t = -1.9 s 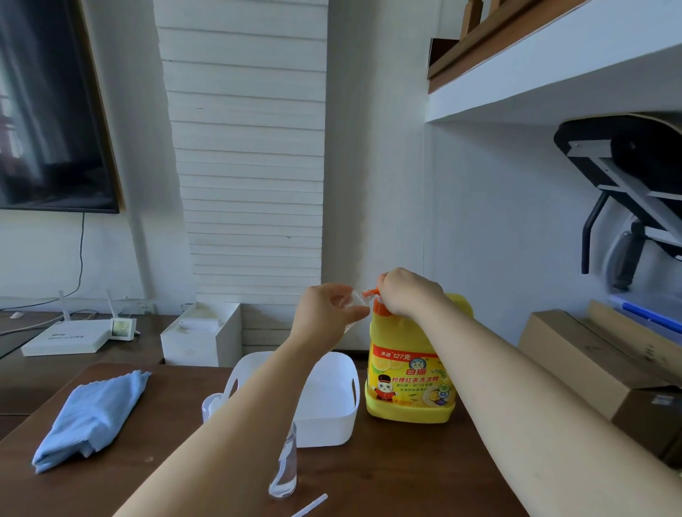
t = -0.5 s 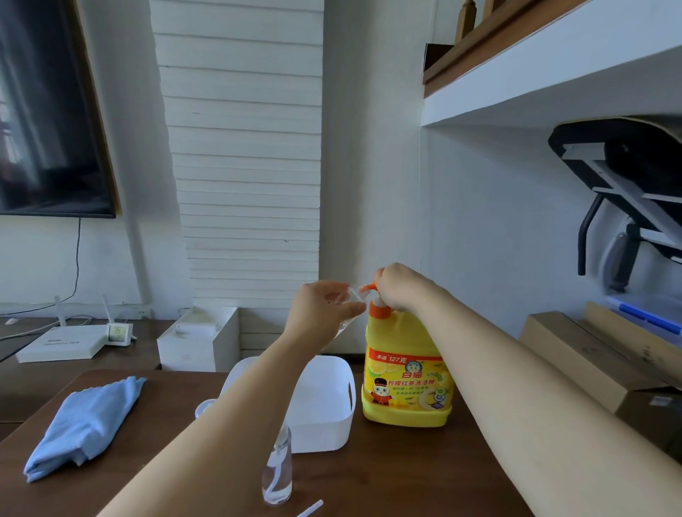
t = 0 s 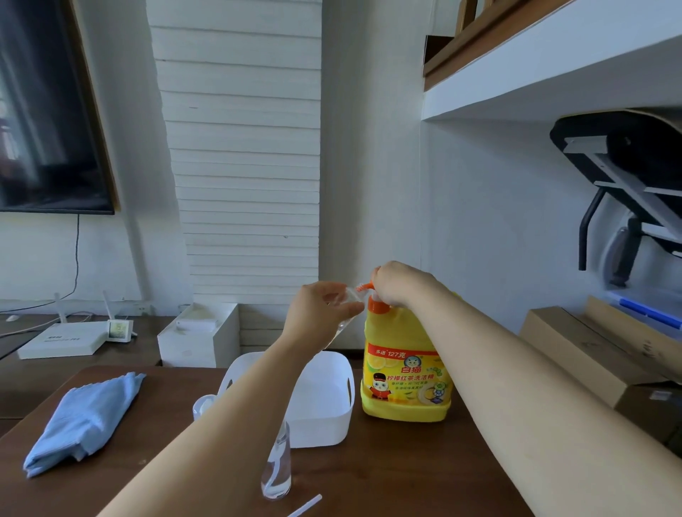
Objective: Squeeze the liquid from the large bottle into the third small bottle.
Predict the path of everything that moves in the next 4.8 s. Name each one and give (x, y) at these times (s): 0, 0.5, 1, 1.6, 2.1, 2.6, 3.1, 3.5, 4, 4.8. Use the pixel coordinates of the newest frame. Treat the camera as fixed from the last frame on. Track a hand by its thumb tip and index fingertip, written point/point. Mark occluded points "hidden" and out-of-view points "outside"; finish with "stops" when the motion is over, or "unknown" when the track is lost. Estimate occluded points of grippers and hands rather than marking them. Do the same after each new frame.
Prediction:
large yellow detergent jug with orange pump: (408, 361) (409, 361) (409, 361) (408, 362) (409, 360) (419, 385) (432, 431) stops
small clear plastic bottle: (342, 307) (341, 301) (341, 300) (342, 308) (343, 302) (344, 314) (336, 352) (336, 350) (340, 361) (339, 361)
left hand: (362, 302)/(354, 298) (364, 298)/(351, 288) (365, 297)/(353, 290) (365, 305)/(351, 313) (367, 298)/(350, 303) (370, 312)/(355, 308) (367, 348)/(355, 325) (364, 343)/(353, 318) (362, 358)/(354, 331) (363, 357)/(347, 324)
right hand: (376, 294)/(380, 287) (375, 292)/(378, 282) (377, 292)/(383, 280) (376, 293)/(379, 289) (379, 270)/(394, 296) (385, 279)/(403, 315) (384, 306)/(405, 342) (388, 329)/(393, 326) (383, 335)/(387, 338) (378, 336)/(387, 337)

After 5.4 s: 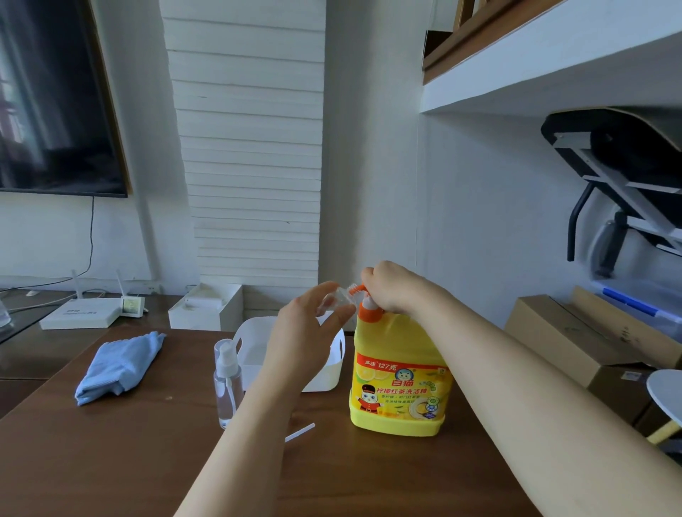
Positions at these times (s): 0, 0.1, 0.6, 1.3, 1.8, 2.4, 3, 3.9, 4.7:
left hand: (350, 302)/(339, 280) (351, 304)/(340, 284) (353, 302)/(338, 279) (353, 307)/(338, 283) (355, 297)/(346, 286) (347, 323)/(336, 291) (351, 324)/(328, 290) stops

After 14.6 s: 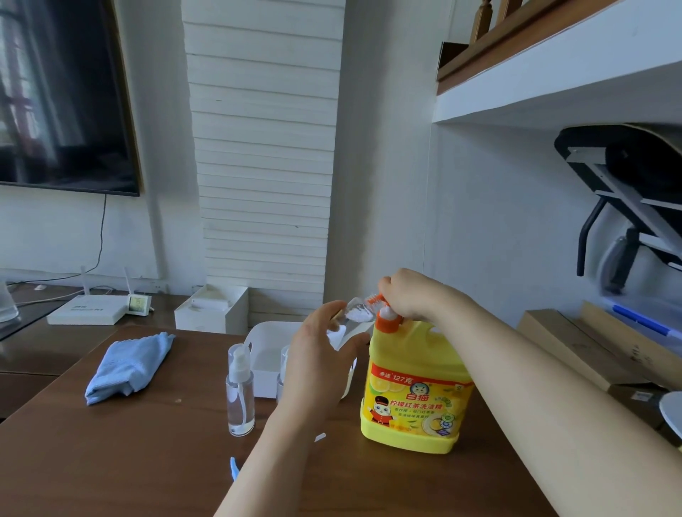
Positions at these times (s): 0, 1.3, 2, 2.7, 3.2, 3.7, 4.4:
left hand: (366, 326)/(343, 295) (363, 330)/(344, 298) (365, 331)/(345, 299) (364, 331)/(345, 301) (367, 328)/(349, 299) (365, 330)/(347, 300) (365, 337)/(344, 309)

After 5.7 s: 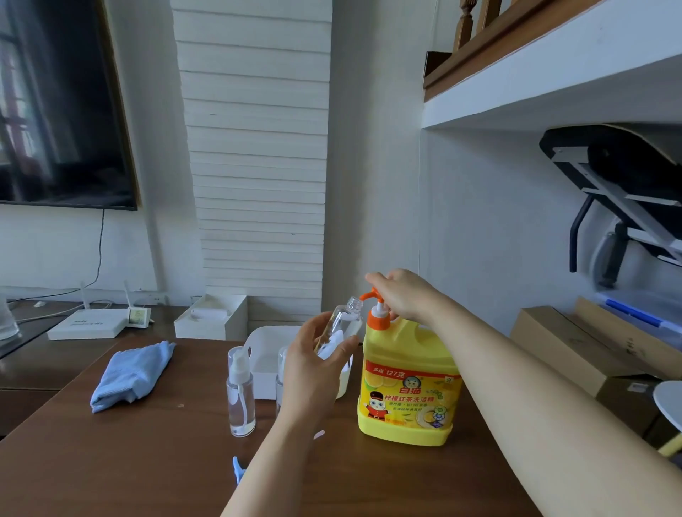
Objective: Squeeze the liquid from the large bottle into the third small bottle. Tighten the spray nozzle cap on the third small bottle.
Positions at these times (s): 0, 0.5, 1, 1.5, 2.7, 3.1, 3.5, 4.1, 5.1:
small clear plastic bottle: (338, 329) (336, 336) (325, 363) (297, 394) (324, 431) (332, 437) (332, 440) (323, 441) (304, 427)
blue pump cap with white tube: (240, 470) (240, 470) (240, 470) (240, 470) (264, 457) (240, 429) (240, 413) (259, 406) (296, 372)
left hand: (356, 333)/(339, 312) (351, 342)/(336, 320) (338, 370)/(319, 348) (311, 408)/(297, 380) (267, 455)/(266, 442) (247, 410)/(247, 418) (247, 391)/(248, 410) (272, 385)/(238, 407) (303, 382)/(295, 348)
right hand: (373, 286)/(384, 301) (381, 297)/(393, 312) (366, 348)/(368, 327) (287, 429)/(294, 402) (314, 456)/(323, 429) (323, 462)/(330, 438) (326, 465)/(332, 442) (314, 471)/(318, 441) (295, 448)/(298, 414)

